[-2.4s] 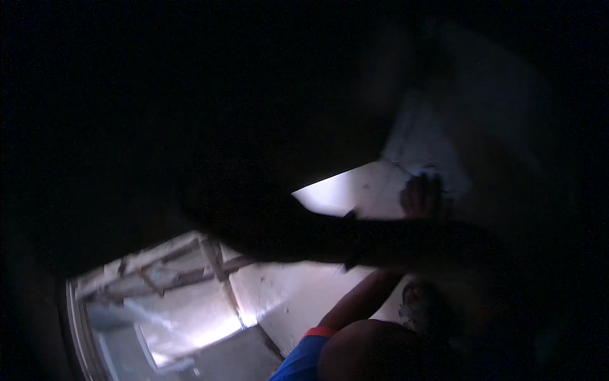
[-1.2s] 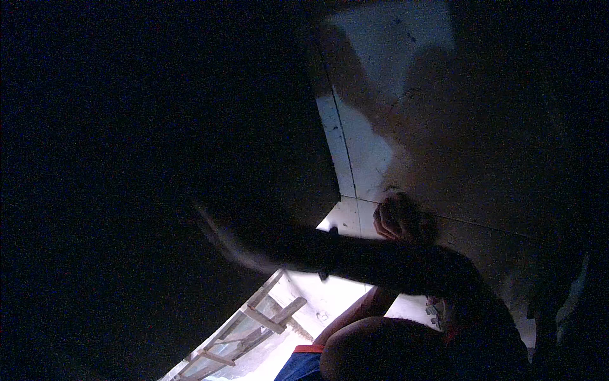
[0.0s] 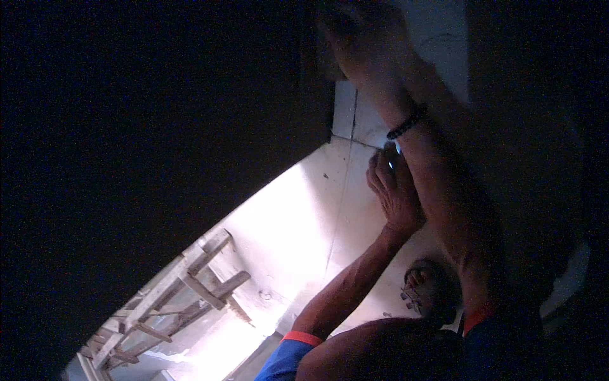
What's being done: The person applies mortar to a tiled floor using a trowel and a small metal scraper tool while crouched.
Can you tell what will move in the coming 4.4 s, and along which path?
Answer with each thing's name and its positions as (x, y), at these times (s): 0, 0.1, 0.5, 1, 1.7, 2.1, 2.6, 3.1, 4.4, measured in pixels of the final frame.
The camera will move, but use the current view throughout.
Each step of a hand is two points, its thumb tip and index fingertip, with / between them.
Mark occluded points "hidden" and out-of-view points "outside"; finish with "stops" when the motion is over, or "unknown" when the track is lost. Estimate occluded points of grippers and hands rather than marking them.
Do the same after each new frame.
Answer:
rectangular plastering float with wooden handle: (314, 40) (303, 81) (313, 195) (340, 205) (385, 222) (365, 235) (367, 249) (370, 240) (371, 246)
left hand: (421, 177)/(397, 152) (406, 178)/(384, 156) (353, 238)/(342, 229) (345, 257)/(335, 250) (352, 258)/(349, 246) (368, 272)/(367, 261) (379, 272)/(384, 256) (373, 252)/(366, 242) (371, 259)/(362, 248)
right hand: (320, 35)/(323, 25) (317, 59)/(321, 50) (322, 189)/(325, 179) (262, 73)/(259, 65) (369, 227)/(366, 198) (381, 237)/(376, 227) (385, 262)/(380, 260) (409, 257)/(396, 248) (446, 225)/(420, 201)

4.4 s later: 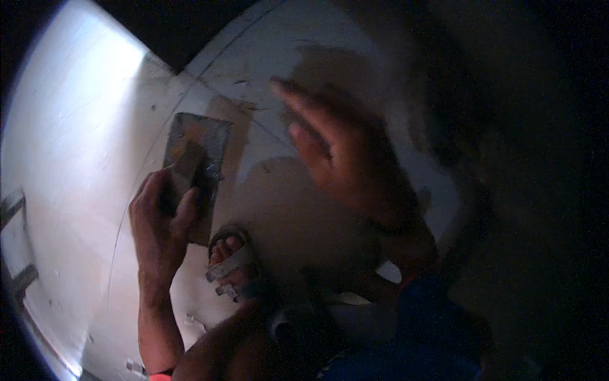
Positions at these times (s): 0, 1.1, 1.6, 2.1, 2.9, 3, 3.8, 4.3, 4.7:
rectangular plastering float with wooden handle: (194, 177) (269, 153) (323, 156) (343, 156) (380, 125) (404, 120) (432, 96) (445, 107) (452, 118)
rounded masonry trowel with pale handle: hidden hidden (458, 153) (459, 163) (476, 162) (484, 162) (491, 150) (471, 159) (466, 164)
left hand: (192, 193)/(180, 181) (266, 165)/(252, 151) (331, 164)/(318, 129) (352, 157)/(336, 130) (399, 124)/(388, 102) (427, 127)/(418, 102) (452, 110)/(451, 96) (452, 122)/(466, 100) (461, 114)/(468, 94)
right hand: (308, 127)/(292, 91) (486, 167)/(485, 147) (462, 185)/(464, 166) (470, 187)/(477, 169) (485, 196)/(483, 180) (493, 202)/(490, 187) (498, 193)/(496, 182) (485, 195)/(478, 191) (475, 198)/(465, 198)

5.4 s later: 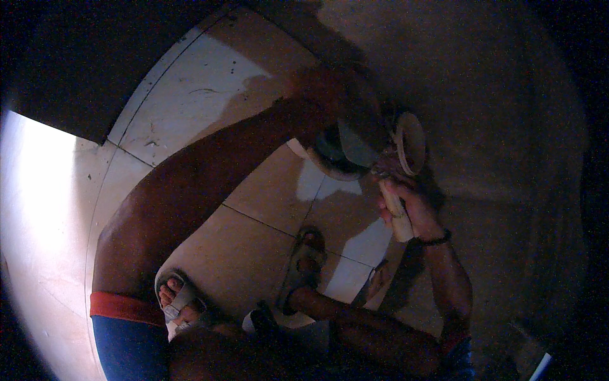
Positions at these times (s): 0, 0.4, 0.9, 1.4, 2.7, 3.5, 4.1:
rectangular plastering float with wooden handle: (330, 108) (321, 105) (307, 94) (307, 83) (248, 124) (254, 209) (265, 230)
rounded masonry trowel with pale handle: (367, 149) (361, 157) (399, 167) (393, 164) (374, 139) (382, 146) hidden
left hand: (340, 97)/(340, 86) (336, 97)/(332, 88) (330, 83)/(327, 71) (319, 89)/(317, 83) (209, 126)/(227, 105) (234, 211)/(242, 209) (241, 231)/(251, 235)
right hand: (390, 183)/(379, 183) (385, 190)/(377, 188) (426, 192)/(410, 187) (421, 194)/(412, 196) (408, 156)/(407, 147) (409, 152)/(407, 137) (404, 149)/(401, 134)

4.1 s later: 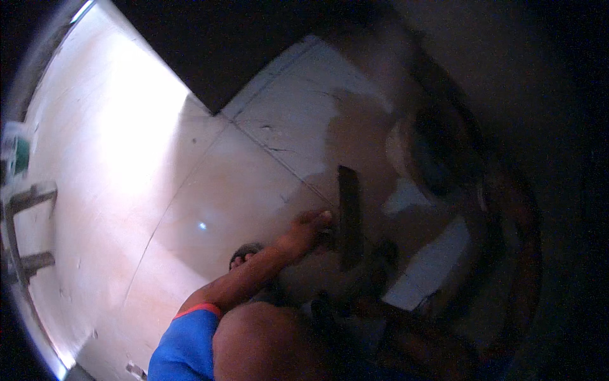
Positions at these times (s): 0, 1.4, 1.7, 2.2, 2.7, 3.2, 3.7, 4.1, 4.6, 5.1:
rectangular plastering float with wooden handle: (348, 217) (338, 220) (338, 220) (334, 211) (330, 207) (352, 186) (376, 166) (378, 153) (358, 141) (328, 145)
rounded masonry trowel with pale handle: hidden (449, 166) (447, 166) (435, 158) (437, 158) (440, 169) (442, 175) (442, 171) (422, 153) (387, 147)
left hand: (329, 212)/(335, 219) (318, 215)/(327, 220) (326, 216)/(337, 222) (314, 207)/(323, 211) (317, 202)/(326, 207) (337, 180)/(346, 189) (358, 162)/(365, 173) (363, 150)/(373, 156) (336, 147)/(352, 143) (312, 152)/(328, 151)
right hand: (475, 175)/(475, 162) (477, 208)/(478, 193) (475, 185)/(475, 170) (463, 151)/(463, 139) (467, 163)/(467, 152) (465, 169)/(466, 158) (456, 180)/(456, 168) (455, 183)/(454, 172) (455, 201)/(459, 180) (433, 209)/(441, 182)

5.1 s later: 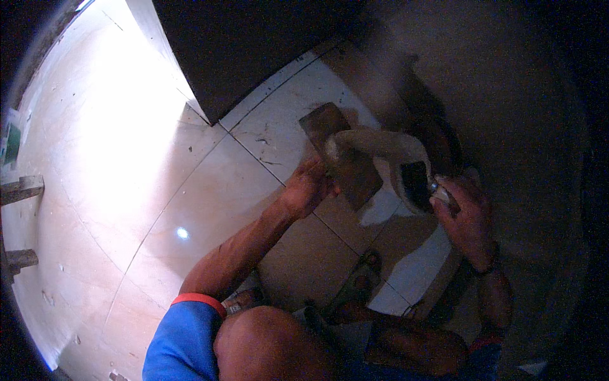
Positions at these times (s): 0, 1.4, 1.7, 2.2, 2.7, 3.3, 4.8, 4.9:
rectangular plastering float with wooden handle: (341, 156) (306, 181) (296, 185) (262, 186) (227, 186) (224, 181) (236, 210) (236, 209)
rounded masonry trowel with pale handle: (400, 155) (387, 177) (387, 185) (346, 182) (323, 179) (292, 157) (263, 115) (264, 113)
left hand: (327, 162)/(339, 162) (290, 186)/(305, 183) (285, 196)/(298, 189) (248, 197)/(260, 188) (221, 196)/(229, 188) (217, 191)/(227, 181) (227, 222)/(233, 214) (227, 223)/(233, 214)
right hand: (439, 202)/(443, 180) (396, 223)/(400, 201) (405, 235)/(412, 213) (367, 222)/(377, 204) (357, 184)/(353, 164) (324, 158)/(316, 141) (295, 119)/(293, 105) (294, 117)/(291, 103)

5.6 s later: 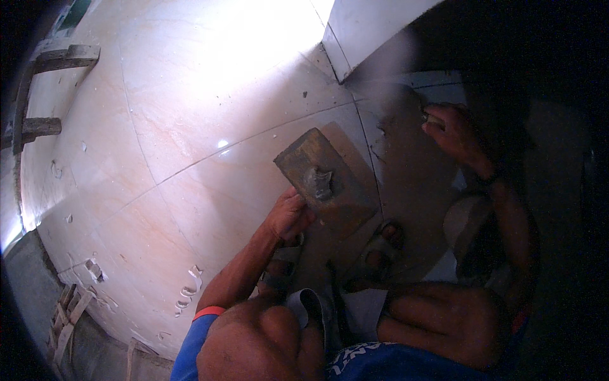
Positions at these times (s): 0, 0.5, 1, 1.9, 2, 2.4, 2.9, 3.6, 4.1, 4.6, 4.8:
rectangular plastering float with wooden handle: (325, 184) (324, 184) (323, 186) (326, 186) (326, 187) (335, 186) (324, 187) (336, 187) (314, 191) (320, 198) (317, 197)
rounded masonry trowel with pale handle: (398, 103) (406, 106) (401, 108) (388, 111) (385, 111) (409, 109) (411, 119) (397, 168) (419, 148) (394, 115) (382, 115)
left hand: (312, 189)/(322, 182) (310, 193)/(321, 187) (309, 193)/(319, 185) (314, 193)/(325, 187) (314, 193)/(326, 187) (316, 194)/(327, 186) (314, 193)/(323, 186) (322, 193)/(332, 185) (300, 202)/(309, 195) stops
right hand: (429, 124)/(429, 109) (429, 126)/(431, 109) (428, 130)/(429, 111) (417, 133)/(417, 116) (415, 134)/(415, 117) (429, 130)/(431, 114) (436, 146)/(443, 125) (446, 179)/(433, 177) (449, 169)/(442, 163) (417, 138)/(419, 130) (405, 137)/(408, 128)

